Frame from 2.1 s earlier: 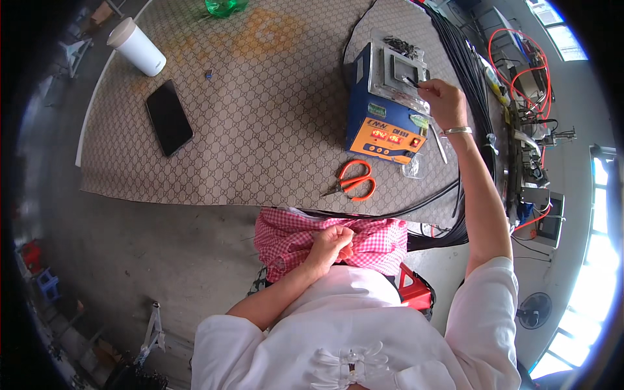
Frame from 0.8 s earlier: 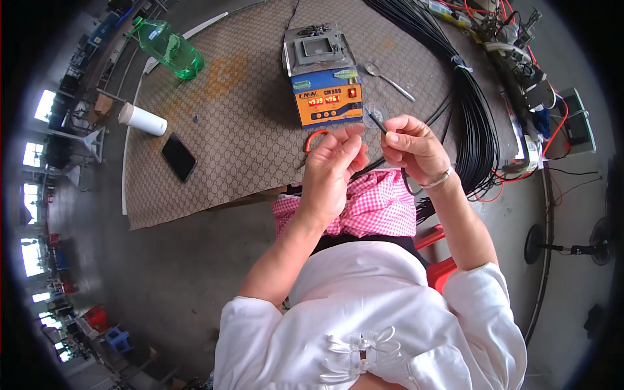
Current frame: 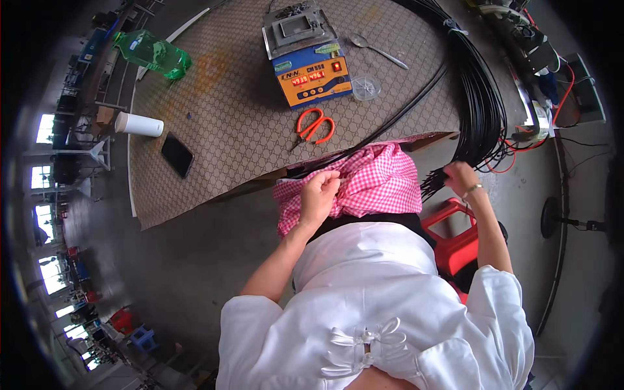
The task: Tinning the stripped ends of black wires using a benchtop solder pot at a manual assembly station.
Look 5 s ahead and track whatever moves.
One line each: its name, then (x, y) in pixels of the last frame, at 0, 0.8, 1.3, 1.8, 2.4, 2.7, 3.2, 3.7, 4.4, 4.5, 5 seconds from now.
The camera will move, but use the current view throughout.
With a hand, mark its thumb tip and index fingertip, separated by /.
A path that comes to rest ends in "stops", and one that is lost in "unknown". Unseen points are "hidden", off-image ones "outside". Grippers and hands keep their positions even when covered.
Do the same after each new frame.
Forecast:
black cable with stripped end: (400, 117) (385, 135) (386, 135) (400, 133) (354, 178) (341, 176) (359, 168) (361, 187) (359, 160) (363, 157) (358, 154)
left hand: (339, 181)/(339, 175) (199, 145)/(188, 145) (189, 148)/(176, 148) (350, 148)/(366, 144) (323, 174)/(335, 171) (314, 168)/(323, 167) (299, 175)/(316, 162) (334, 176)/(342, 171) (326, 136)/(331, 145) (330, 139)/(337, 141) (343, 149)/(346, 146)
right hand: (446, 176)/(446, 172) (395, 133)/(397, 127) (395, 134)/(395, 128) (415, 132)/(414, 126) (377, 183)/(373, 178) (361, 176)/(360, 173) (378, 171)/(380, 179) (381, 183)/(371, 185) (367, 170)/(366, 167) (371, 163)/(369, 167) (369, 159)/(366, 163)

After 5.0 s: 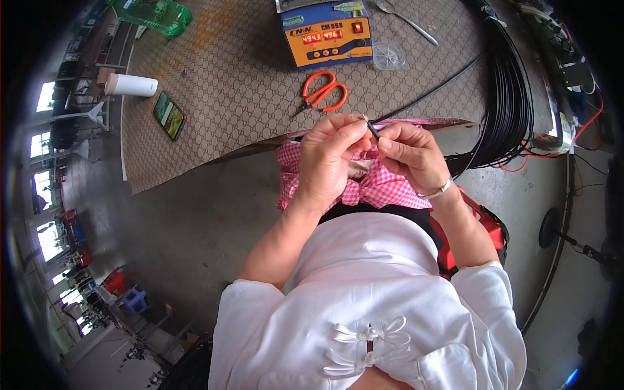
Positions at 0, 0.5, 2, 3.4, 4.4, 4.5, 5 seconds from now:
left hand: (357, 125)/(361, 121) (364, 125)/(368, 125) (347, 130)/(348, 126) (334, 124)/(355, 127) (342, 124)/(354, 132) (340, 123)/(355, 131) (340, 125)/(358, 128)
right hand: (387, 140)/(381, 144) (392, 138)/(391, 143) (372, 147)/(376, 143) (379, 144)/(372, 148) (386, 144)/(374, 153) stops

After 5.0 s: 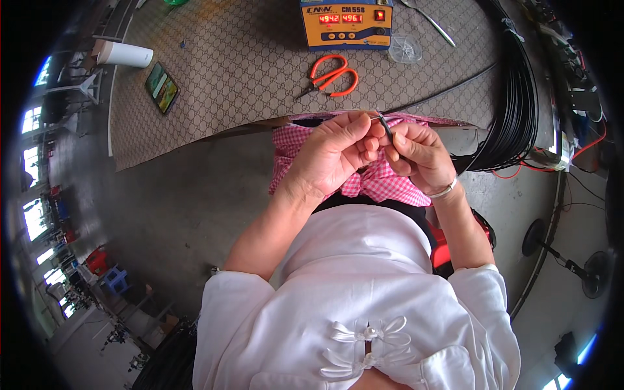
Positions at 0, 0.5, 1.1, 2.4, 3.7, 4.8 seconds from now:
black cable with stripped end: (388, 132) (428, 56) (425, 53) outside outside outside
left hand: (358, 113)/(376, 119) (353, 123)/(361, 123) (348, 133)/(355, 133) (355, 140)/(361, 143) stops
right hand: (401, 134)/(388, 137) (437, 64)/(433, 58) (433, 52)/(433, 53) outside outside outside

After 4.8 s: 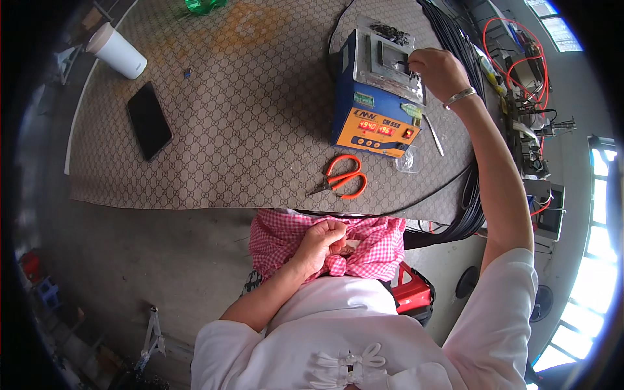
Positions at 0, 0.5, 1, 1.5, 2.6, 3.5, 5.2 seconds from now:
black cable with stripped end: (410, 67) (415, 66) (428, 79) (427, 69) (411, 62) (419, 216) (400, 207)
left hand: (343, 228)/(345, 230) (343, 228)/(345, 231) (343, 229)/(345, 232) (343, 230)/(344, 232) (342, 229)/(344, 231) (379, 171)/(394, 177) (382, 186)/(393, 194)
right hand: (413, 60)/(413, 61) (424, 69)/(420, 74) (440, 83)/(428, 84) (438, 75)/(436, 67) (419, 58)/(417, 57) (416, 189)/(410, 179) (405, 212)/(401, 204)

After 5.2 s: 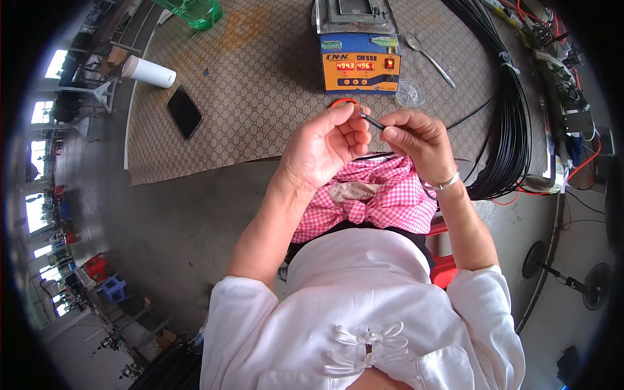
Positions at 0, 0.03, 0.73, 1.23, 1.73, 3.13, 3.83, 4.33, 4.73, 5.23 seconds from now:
black cable with stripped end: (376, 124) (376, 124) (382, 134) (384, 95) (379, 13) (379, 31) (417, 134) (454, 206) hidden hidden
black cable with stripped end: (466, 118) (466, 118) (466, 118) (466, 118) (466, 118) (466, 118) (466, 118) (466, 118) (422, 144) (392, 185)
left hand: (342, 103)/(360, 110) (341, 102)/(360, 110) (346, 103)/(362, 115) (346, 116)/(359, 122) (359, 169)/(363, 176) (362, 174)/(368, 178) (370, 125)/(374, 120) (368, 168)/(369, 162) (357, 167)/(353, 155) (331, 190)/(331, 183)
right hand: (388, 131)/(383, 124) (389, 130)/(383, 124) (395, 131)/(382, 126) (398, 92)/(387, 87) (383, 8)/(379, 10) (388, 28)/(379, 36) (408, 102)/(404, 97) (447, 190)/(449, 194) (436, 183)/(436, 180) (391, 188)/(392, 180)

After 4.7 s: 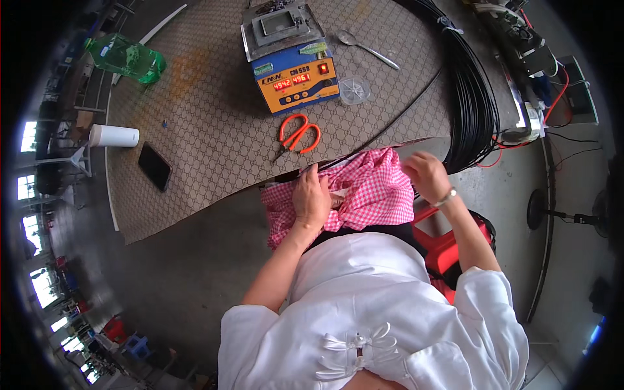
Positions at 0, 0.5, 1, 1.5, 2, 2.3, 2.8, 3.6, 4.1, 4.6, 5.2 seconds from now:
black cable with stripped end: (375, 137) (340, 190) (315, 217) (316, 225) (336, 193) (318, 193) (325, 197) (327, 193) (322, 199) (322, 189) (320, 187)
left hand: (326, 176)/(318, 165) (301, 206)/(300, 199) (299, 210)/(300, 203) (296, 214)/(297, 216) (271, 190)/(271, 188) (305, 175)/(308, 162) (305, 164)/(313, 158) (317, 165)/(318, 160) (322, 173)/(335, 171) (323, 173)/(322, 165) (319, 166)/(320, 165)
right hand: (408, 169)/(408, 167) (358, 189)/(358, 180) (329, 215)/(327, 207) (336, 212)/(336, 205) (343, 189)/(343, 186) (349, 179)/(350, 189) (351, 187)/(349, 188) (358, 177)/(350, 184) (350, 178)/(345, 185) (342, 180)/(346, 178) (339, 174)/(339, 177)

